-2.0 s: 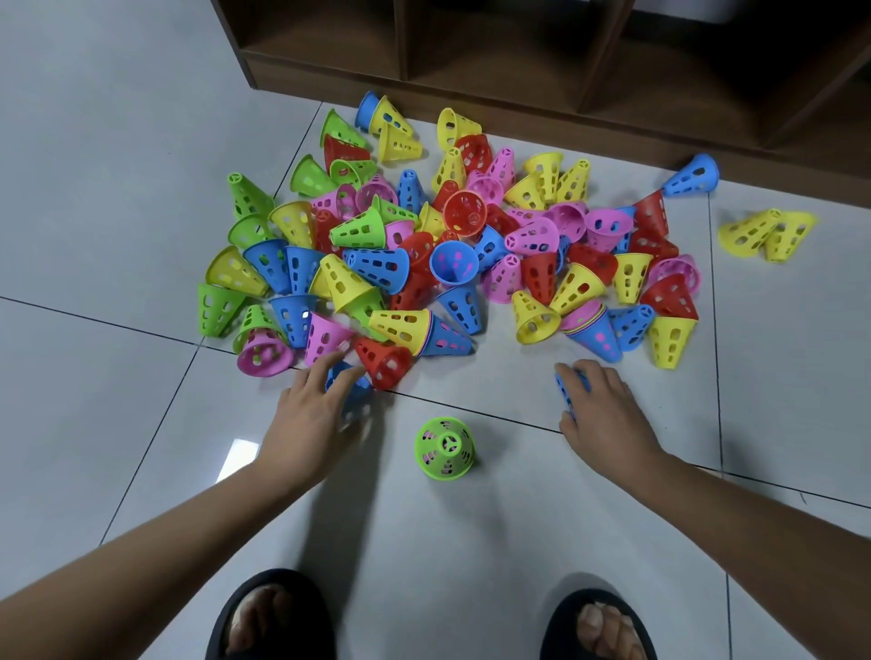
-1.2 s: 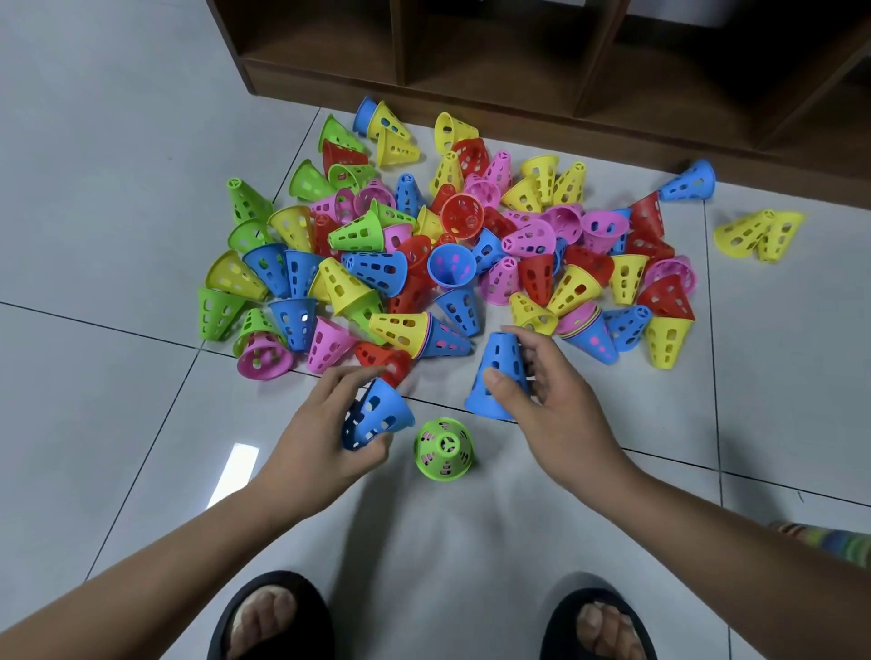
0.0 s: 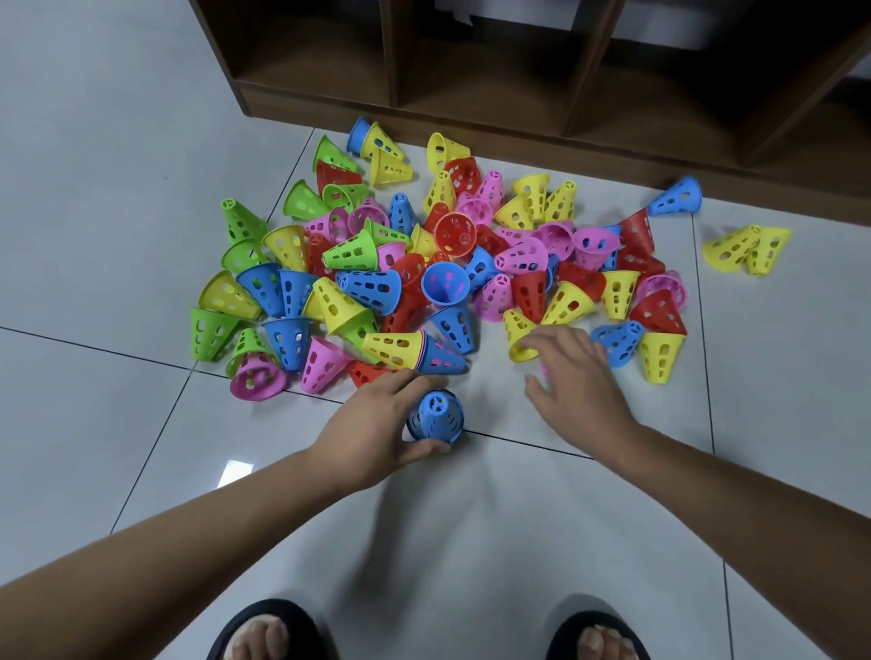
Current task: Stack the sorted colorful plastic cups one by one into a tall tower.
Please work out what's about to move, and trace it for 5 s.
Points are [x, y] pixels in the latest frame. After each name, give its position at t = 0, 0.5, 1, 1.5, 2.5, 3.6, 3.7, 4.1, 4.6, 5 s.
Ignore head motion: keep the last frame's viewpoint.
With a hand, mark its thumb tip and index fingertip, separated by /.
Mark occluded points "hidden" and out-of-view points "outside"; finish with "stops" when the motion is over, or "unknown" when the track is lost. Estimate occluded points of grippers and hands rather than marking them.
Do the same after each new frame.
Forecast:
red perforated cup: [365, 372] [374, 405] [359, 398] [425, 411] hidden hidden hidden hidden hidden hidden
blue perforated cup: [577, 373] [568, 394] [542, 385] [499, 364] [436, 419] [436, 419] [436, 419] hidden hidden hidden
pink perforated cup: hidden hidden [491, 376] [491, 376] [491, 376] [488, 363] [483, 355] [431, 422] hidden hidden
yellow perforated cup: [395, 350] [395, 350] [395, 350] [395, 350] [395, 350] [316, 396] [329, 383] [392, 361] [436, 422] [436, 422]
left hand: [451, 444]/[447, 379] [371, 432]/[387, 377] [387, 423]/[365, 370] [440, 442]/[430, 382] [345, 407]/[352, 344] [331, 416]/[311, 369] [353, 397]/[326, 350] [411, 380]/[373, 321] [410, 446]/[408, 393] [288, 472]/[264, 432]
right hand: [531, 381]/[526, 345] [554, 412]/[554, 351] [526, 402]/[548, 377] [483, 388]/[501, 345] [493, 417]/[483, 365] [505, 356]/[509, 326] [503, 346]/[507, 315] [434, 433]/[433, 373] [508, 404]/[500, 360] [506, 401]/[496, 361]

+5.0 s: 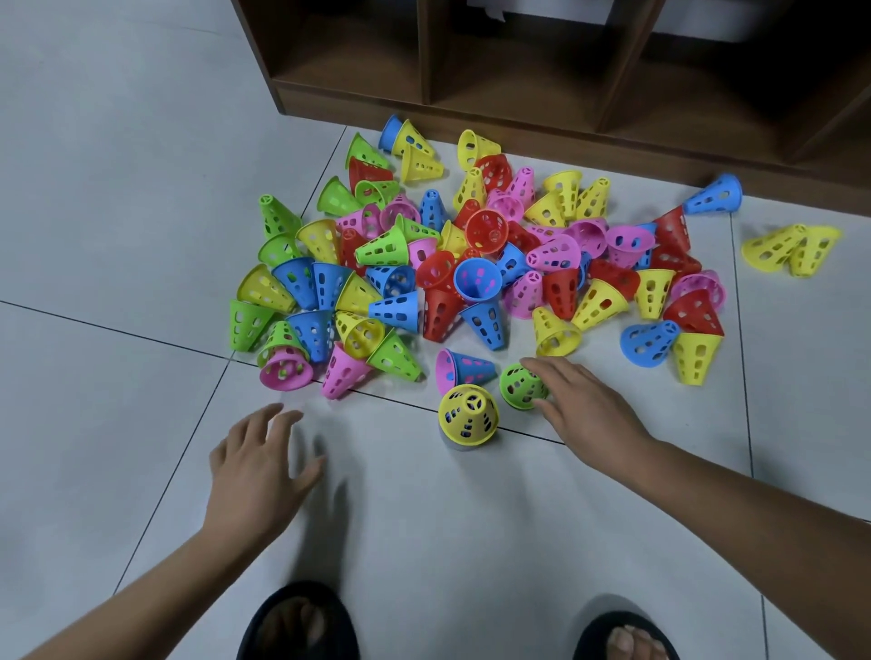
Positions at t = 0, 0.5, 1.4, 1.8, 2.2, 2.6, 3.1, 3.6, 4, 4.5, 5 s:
green perforated cup: [521, 385] [508, 400] [507, 388] [415, 375] [449, 421] hidden hidden hidden hidden hidden hidden
green perforated cup: [280, 342] [280, 342] [280, 385] [317, 343] [408, 369] [457, 404] [461, 424] [461, 424] [461, 424] hidden hidden
pink perforated cup: hidden hidden [509, 410] [509, 410] [509, 410] [509, 410] [510, 410] [510, 404] [464, 381] [455, 411] hidden
pink perforated cup: [343, 370] [343, 370] [343, 370] [343, 370] [343, 370] [343, 370] [343, 370] [341, 365] [350, 385] [389, 387] [466, 402]
left hand: [322, 460]/[298, 421] [317, 452]/[306, 417] [305, 400]/[266, 371] [349, 356]/[321, 327] [431, 395]/[407, 343] [467, 422]/[455, 365] [449, 440]/[448, 376] [363, 376]/[342, 344] [368, 404]/[352, 364] [400, 406]/[398, 326] [470, 430]/[478, 364]
right hand: [537, 398]/[528, 358] [536, 406]/[527, 376] [532, 390]/[530, 357] [503, 361]/[501, 318] [466, 446]/[473, 379] [534, 410]/[528, 356] [526, 414]/[511, 388] [525, 405]/[521, 374] [507, 370]/[504, 324] [457, 436]/[472, 389] [470, 442]/[481, 401]

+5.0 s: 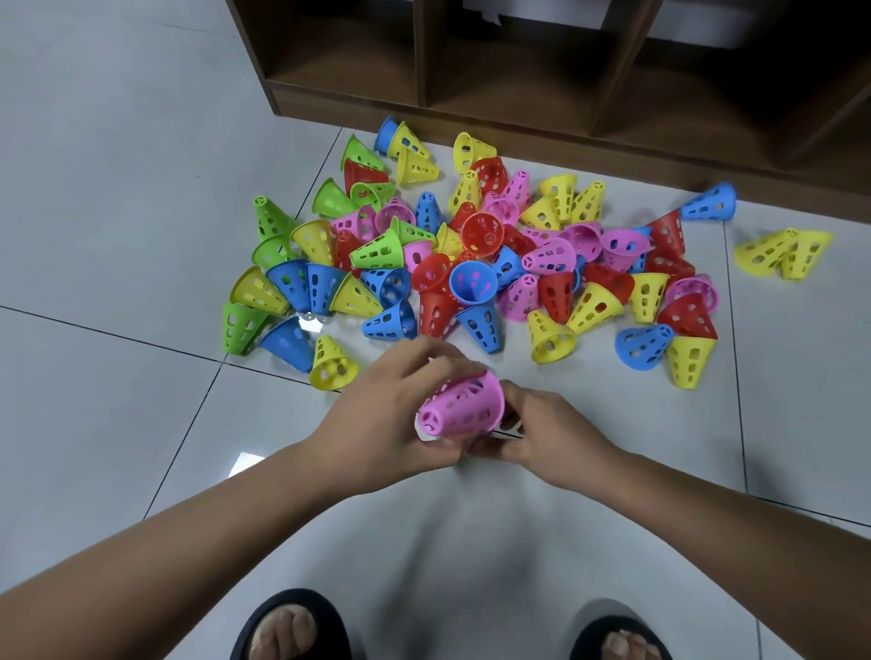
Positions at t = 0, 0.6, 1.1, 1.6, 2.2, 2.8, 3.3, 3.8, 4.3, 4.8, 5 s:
yellow perforated cup: [550, 337] [545, 334] [548, 381] [522, 349] hidden hidden hidden hidden hidden hidden hidden
blue perforated cup: [290, 343] [290, 343] [279, 409] [319, 353] [462, 409] [464, 427] [464, 427] [464, 427] hidden hidden hidden
green perforated cup: [378, 369] [378, 369] [378, 369] [378, 369] [378, 369] [378, 369] [375, 416] [391, 359] [454, 408] hidden hidden
blue cup with pink cup nested inside: [456, 372] [456, 372] [456, 372] [456, 372] [456, 372] [456, 372] [490, 377] [522, 411] [535, 403] [477, 424] [464, 428]
left hand: [466, 434]/[473, 368] [388, 418]/[394, 352] [281, 439]/[280, 395] [343, 371]/[320, 345] [465, 427]/[452, 377] [393, 435]/[408, 375] [368, 438]/[390, 389] [422, 379]/[398, 349] [488, 431]/[476, 381] [469, 459]/[470, 384] [451, 469]/[459, 399]
right hand: [465, 446]/[476, 405] [537, 358]/[535, 329] [560, 412]/[554, 359] [502, 360]/[517, 339] [461, 457]/[464, 382] [510, 393]/[459, 358] [512, 401]/[487, 357] [522, 438]/[523, 386] [536, 425]/[540, 366] [489, 446]/[467, 389] [461, 445]/[456, 400]

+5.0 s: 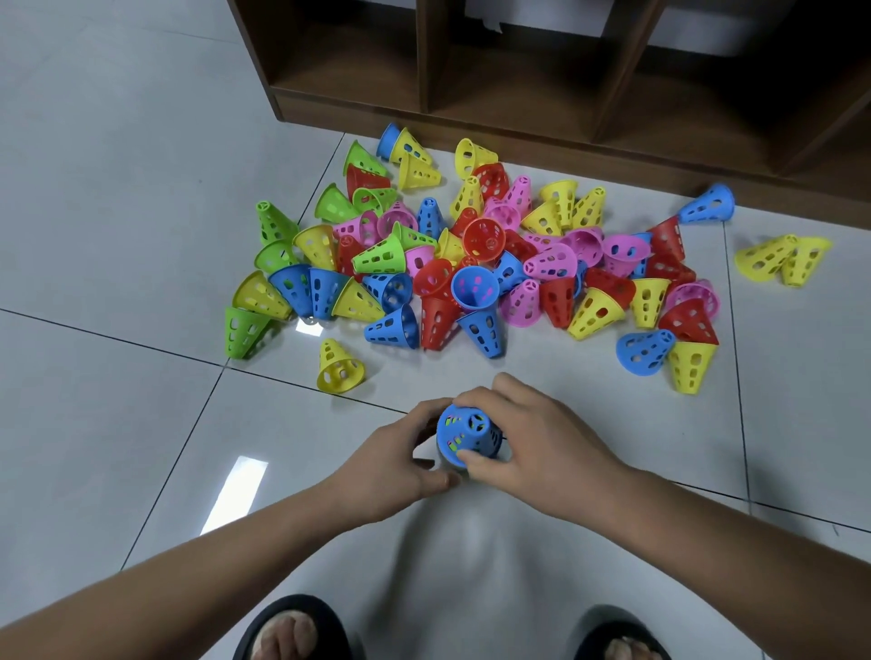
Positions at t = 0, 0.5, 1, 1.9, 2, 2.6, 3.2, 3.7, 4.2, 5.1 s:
blue cup with pink cup nested inside: [468, 434] [532, 445] [696, 509] outside outside outside outside hidden hidden hidden
stack of colorful cups: [465, 444] [514, 453] [651, 508] [814, 568] [813, 569] [827, 570] [827, 570] hidden hidden hidden
green perforated cup: [245, 331] [245, 331] [245, 331] [245, 331] [245, 331] [245, 331] [245, 331] [245, 331] [251, 325] [299, 344]
yellow perforated cup: [339, 369] [339, 369] [339, 369] [339, 369] [339, 369] [339, 369] [339, 369] [339, 369] [339, 369] [349, 328]
left hand: [453, 475]/[461, 405] [512, 479]/[516, 421] [651, 540]/[656, 487] [828, 595]/[813, 545] [811, 591]/[788, 550] [580, 482]/[575, 468] [260, 337]/[270, 326] [217, 308]/[215, 280] [261, 328]/[230, 301] [294, 361]/[290, 336]
right hand: [464, 451]/[458, 405] [512, 478]/[531, 407] [670, 540]/[677, 508] [825, 595]/[764, 587] [818, 590]/[757, 584] [732, 540]/[721, 526] [454, 420]/[458, 379] [373, 324]/[385, 310] [302, 314]/[347, 318] [323, 326]/[327, 296]

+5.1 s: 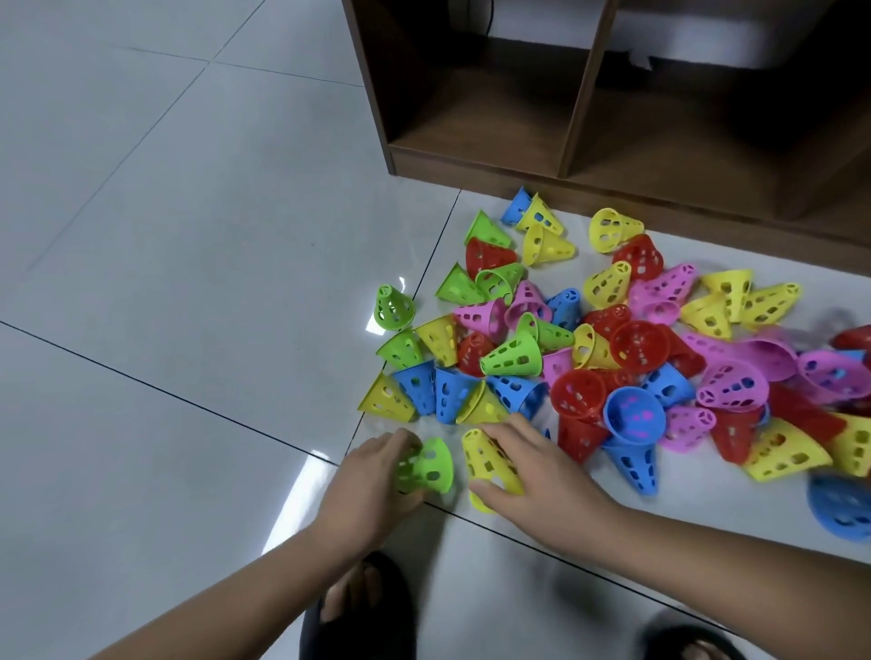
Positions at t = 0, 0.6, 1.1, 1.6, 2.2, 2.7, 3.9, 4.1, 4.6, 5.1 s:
green perforated cup: [426, 467] [443, 482] [457, 495] hidden hidden hidden hidden hidden hidden hidden
yellow perforated cup: [490, 467] [480, 496] [483, 499] [480, 491] [480, 491] hidden hidden hidden hidden hidden
yellow perforated cup: [386, 399] [386, 399] [386, 399] [398, 429] [426, 433] [470, 502] hidden hidden hidden hidden
blue perforated cup: [526, 446] [526, 446] [526, 446] [516, 451] [531, 452] [506, 470] [499, 503] stops
blue perforated cup: [416, 385] [416, 385] [416, 385] [416, 385] [416, 385] [416, 385] [426, 406] [428, 429] [424, 442] [465, 426]
blue perforated cup: [519, 395] [519, 395] [519, 395] [519, 395] [519, 395] [519, 395] [519, 395] [519, 393] [539, 414] [548, 432]
left hand: [426, 495]/[416, 455] [485, 522]/[467, 482] [482, 518]/[476, 466] [394, 460]/[399, 415] [443, 442]/[431, 415] [493, 503]/[493, 468] [432, 431]/[440, 372] [428, 459]/[439, 391] [439, 459]/[418, 426] [487, 443]/[465, 412]
right hand: [471, 481]/[470, 433] [478, 506]/[479, 465] [481, 508]/[477, 467] [527, 476]/[518, 441] [528, 478]/[536, 442] [495, 493]/[513, 447] [512, 453]/[488, 407] [521, 452]/[497, 400] [573, 451]/[559, 419] [559, 454]/[562, 416]

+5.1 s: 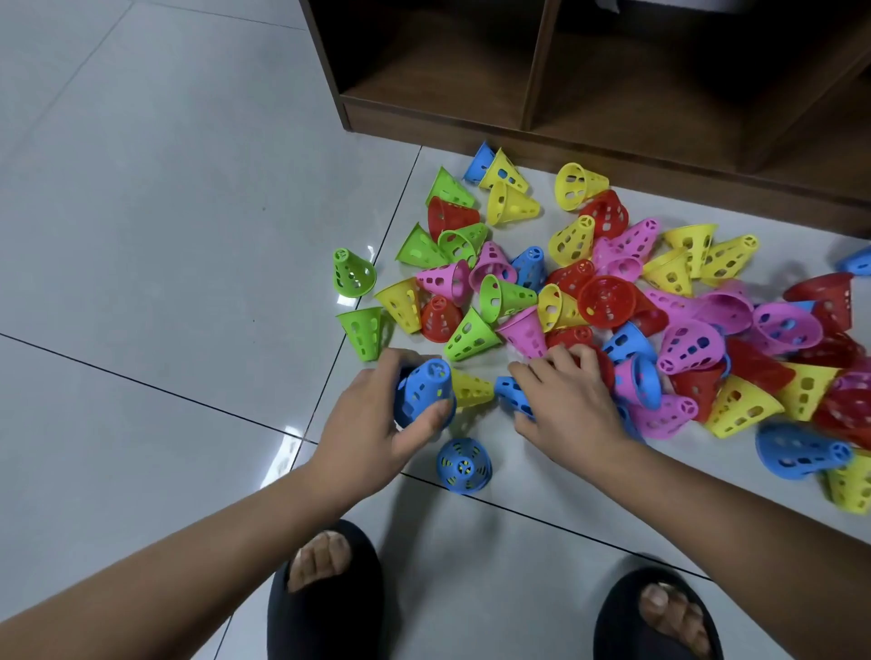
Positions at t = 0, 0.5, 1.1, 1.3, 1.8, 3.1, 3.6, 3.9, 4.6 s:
blue perforated cup: [425, 391] [459, 466] hidden hidden hidden hidden hidden hidden hidden
blue perforated cup: [513, 393] [488, 417] [455, 460] [464, 458] [467, 455] [467, 455] hidden hidden hidden
blue perforated cup: [411, 370] [411, 370] [411, 370] [408, 367] [410, 340] [384, 350] [461, 420] [472, 443] [460, 434]
red perforated cup: [530, 408] [530, 408] [530, 408] [530, 408] [505, 411] [475, 422] [478, 459] hidden hidden
left hand: [446, 406]/[424, 375] [469, 481]/[462, 441] [405, 449]/[429, 412] [413, 447]/[430, 395] [373, 400]/[412, 355] [394, 364]/[390, 334] [477, 433]/[472, 393] [482, 458]/[481, 416] [397, 385]/[407, 346]
right hand: [523, 415]/[526, 377] [478, 429]/[486, 371] [463, 476]/[451, 450] [458, 472]/[458, 441] [523, 458]/[503, 419] [496, 445]/[505, 403] [473, 481]/[483, 444] [497, 468]/[484, 418] [495, 402]/[466, 368]

